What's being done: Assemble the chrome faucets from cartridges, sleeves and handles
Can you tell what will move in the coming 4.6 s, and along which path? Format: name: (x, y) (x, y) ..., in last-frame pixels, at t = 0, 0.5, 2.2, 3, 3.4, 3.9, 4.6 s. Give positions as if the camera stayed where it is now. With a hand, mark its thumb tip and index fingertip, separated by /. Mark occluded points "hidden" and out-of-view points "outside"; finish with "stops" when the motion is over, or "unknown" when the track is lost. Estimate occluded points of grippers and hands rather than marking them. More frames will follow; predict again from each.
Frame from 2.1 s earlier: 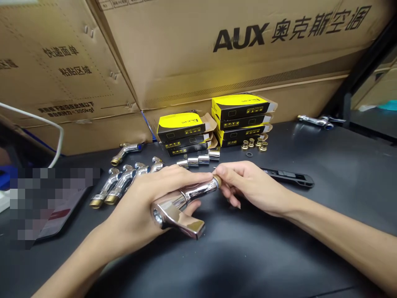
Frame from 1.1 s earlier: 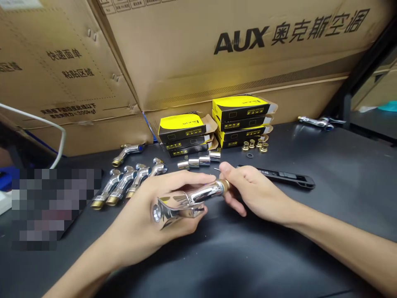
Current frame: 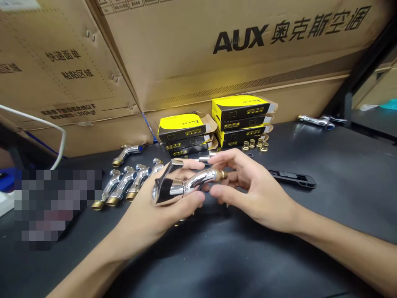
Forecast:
chrome faucet with lever handle: (186, 185) (188, 191) hidden (148, 153) stops
brass threaded fitting: (220, 175) (220, 188) hidden (135, 163) hidden hidden hidden
left hand: (204, 197)/(203, 173) (204, 201)/(200, 187) unknown
right hand: (209, 190)/(209, 169) (213, 186)/(214, 201) (219, 169)/(221, 180) (216, 175)/(229, 184) (220, 169)/(222, 178) (220, 171)/(221, 180) (219, 175)/(218, 183)

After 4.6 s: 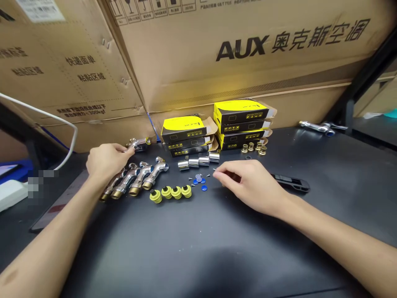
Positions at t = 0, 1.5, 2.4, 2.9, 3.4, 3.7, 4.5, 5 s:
chrome faucet body: (156, 171) (156, 171) (156, 171) (160, 169) (150, 146) (154, 148) (181, 166) (183, 166)
yellow faucet cartridge: (186, 191) (186, 191) (186, 191) (186, 191) (186, 191) (186, 192) (199, 170) (200, 170)
left hand: (135, 149)/(126, 153) (144, 151)/(137, 151) (142, 163)/(137, 161) (164, 172)/(155, 174) (157, 158)/(156, 155) (165, 162)/(163, 160) (199, 179)/(199, 167) (209, 180)/(200, 168)
right hand: (216, 174)/(216, 182) (213, 181)/(213, 187) (213, 182)/(218, 188) (222, 166)/(219, 168) (207, 181)/(202, 179) (192, 192)/(181, 186) (208, 175)/(204, 169) (206, 177)/(206, 175)

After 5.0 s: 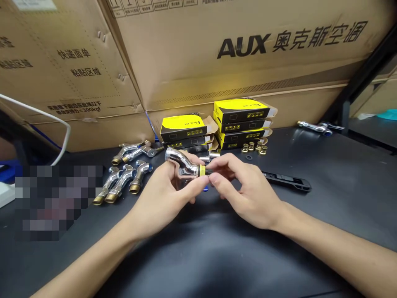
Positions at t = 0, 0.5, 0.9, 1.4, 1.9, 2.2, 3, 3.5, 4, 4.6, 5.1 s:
chrome faucet body: (185, 166) (174, 161) (152, 147) (159, 148) (171, 158) (158, 149) (72, 109) (62, 112) (105, 133) (114, 146) (114, 147)
yellow faucet cartridge: (203, 171) (194, 164) (169, 148) (176, 149) (189, 162) (177, 150) (94, 102) (84, 107) (119, 133) (125, 148) hidden
chrome lever handle: (215, 156) (215, 156) (215, 157) (222, 146) (210, 157) (213, 153) (224, 158) stops
left hand: (212, 180)/(202, 167) (205, 168)/(193, 160) (182, 148)/(173, 145) (185, 155)/(176, 144) (196, 158)/(188, 154) (185, 150)/(178, 145) (117, 123)/(105, 122) (118, 121)/(93, 116) (130, 143)/(121, 141) (128, 158)/(126, 156) (128, 159)/(128, 155)
right hand: (209, 178)/(208, 175) (223, 155)/(222, 169) (219, 163)/(216, 153) (222, 154)/(219, 146) (219, 168)/(210, 160) (220, 164)/(212, 154) (222, 160)/(221, 156) (207, 195)/(206, 196) (210, 190)/(204, 204) (145, 150)/(142, 151) (145, 150)/(146, 152)

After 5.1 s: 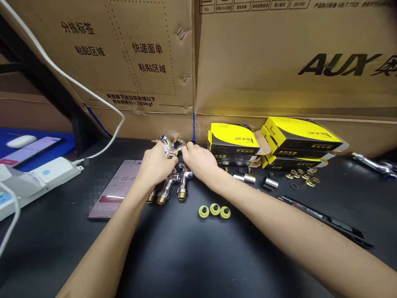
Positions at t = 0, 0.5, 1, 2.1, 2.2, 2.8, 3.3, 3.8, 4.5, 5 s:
chrome faucet with lever handle: hidden hidden hidden (178, 144) (176, 145) (207, 147) (202, 149) (180, 145) (180, 147) (181, 148)
chrome faucet body: (167, 147) (167, 147) (168, 148) (213, 184) (213, 184) (213, 184) (213, 184) (213, 184) (213, 184) (214, 179)
small blue cap: hidden hidden hidden (267, 197) (268, 195) (226, 143) (214, 142) (192, 146) (183, 147) (191, 146)
left hand: (174, 159)/(172, 154) (174, 159)/(172, 154) (174, 159)/(171, 155) (189, 157)/(187, 150) (184, 156)/(181, 150) (199, 153)/(190, 154) (201, 157)/(194, 156) (177, 151)/(173, 151) (186, 152)/(176, 155) (214, 186)/(210, 176)

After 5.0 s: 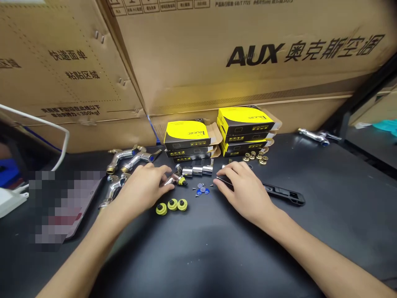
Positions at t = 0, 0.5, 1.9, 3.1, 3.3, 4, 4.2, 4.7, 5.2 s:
chrome faucet body: (172, 178) (159, 158) (187, 184) (188, 179) (189, 180) (186, 178) (189, 179) (190, 180) (183, 176)
yellow faucet cartridge: (182, 180) (170, 165) hidden hidden hidden (201, 184) (201, 184) (199, 182) (198, 180)
chrome lever handle: (225, 168) (221, 170) (208, 189) (207, 185) (208, 185) (213, 183) (211, 185) (209, 186) (213, 177)
left hand: (174, 185)/(172, 176) (167, 173)/(163, 166) (210, 196)/(198, 185) (208, 188)/(196, 180) (208, 190)/(196, 181) (204, 190)/(193, 179) (207, 191)/(196, 179) (210, 192)/(198, 181) (203, 186)/(192, 176)
right hand: (216, 180)/(218, 177) (214, 179)/(213, 172) (207, 201)/(207, 187) (206, 199)/(209, 182) (205, 198)/(208, 181) (211, 194)/(214, 179) (212, 197)/(209, 189) (206, 199)/(209, 184) (211, 193)/(213, 178)

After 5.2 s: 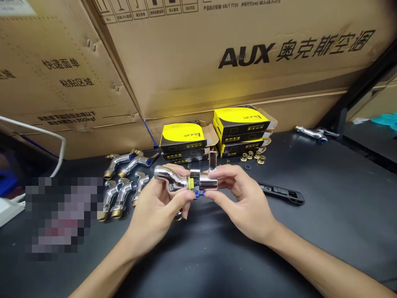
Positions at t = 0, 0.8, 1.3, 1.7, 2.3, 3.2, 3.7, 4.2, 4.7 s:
chrome faucet body: (176, 180) (182, 187) (182, 172) (153, 167) (151, 164) (163, 168) (163, 168) (166, 175) (167, 175)
chrome lever handle: (208, 180) (203, 191) (201, 177) (164, 170) (165, 161) (172, 166) (171, 164) stops
screwdriver with translucent handle: hidden hidden hidden (243, 192) (251, 164) (227, 171) (216, 154) (194, 160) (199, 166)
left hand: (197, 189)/(186, 179) (204, 195)/(193, 185) (200, 184)/(175, 179) (170, 174)/(150, 167) (168, 169)/(163, 162) (175, 174)/(169, 162) (175, 172)/(169, 162) (173, 169)/(170, 162) (173, 169)/(171, 162)
right hand: (206, 196)/(207, 180) (201, 203)/(203, 190) (199, 202)/(209, 175) (241, 190)/(238, 186) (246, 160)/(248, 161) (224, 170)/(229, 165) (217, 152)/(226, 148) (193, 161)/(200, 156) (197, 170)/(204, 163)

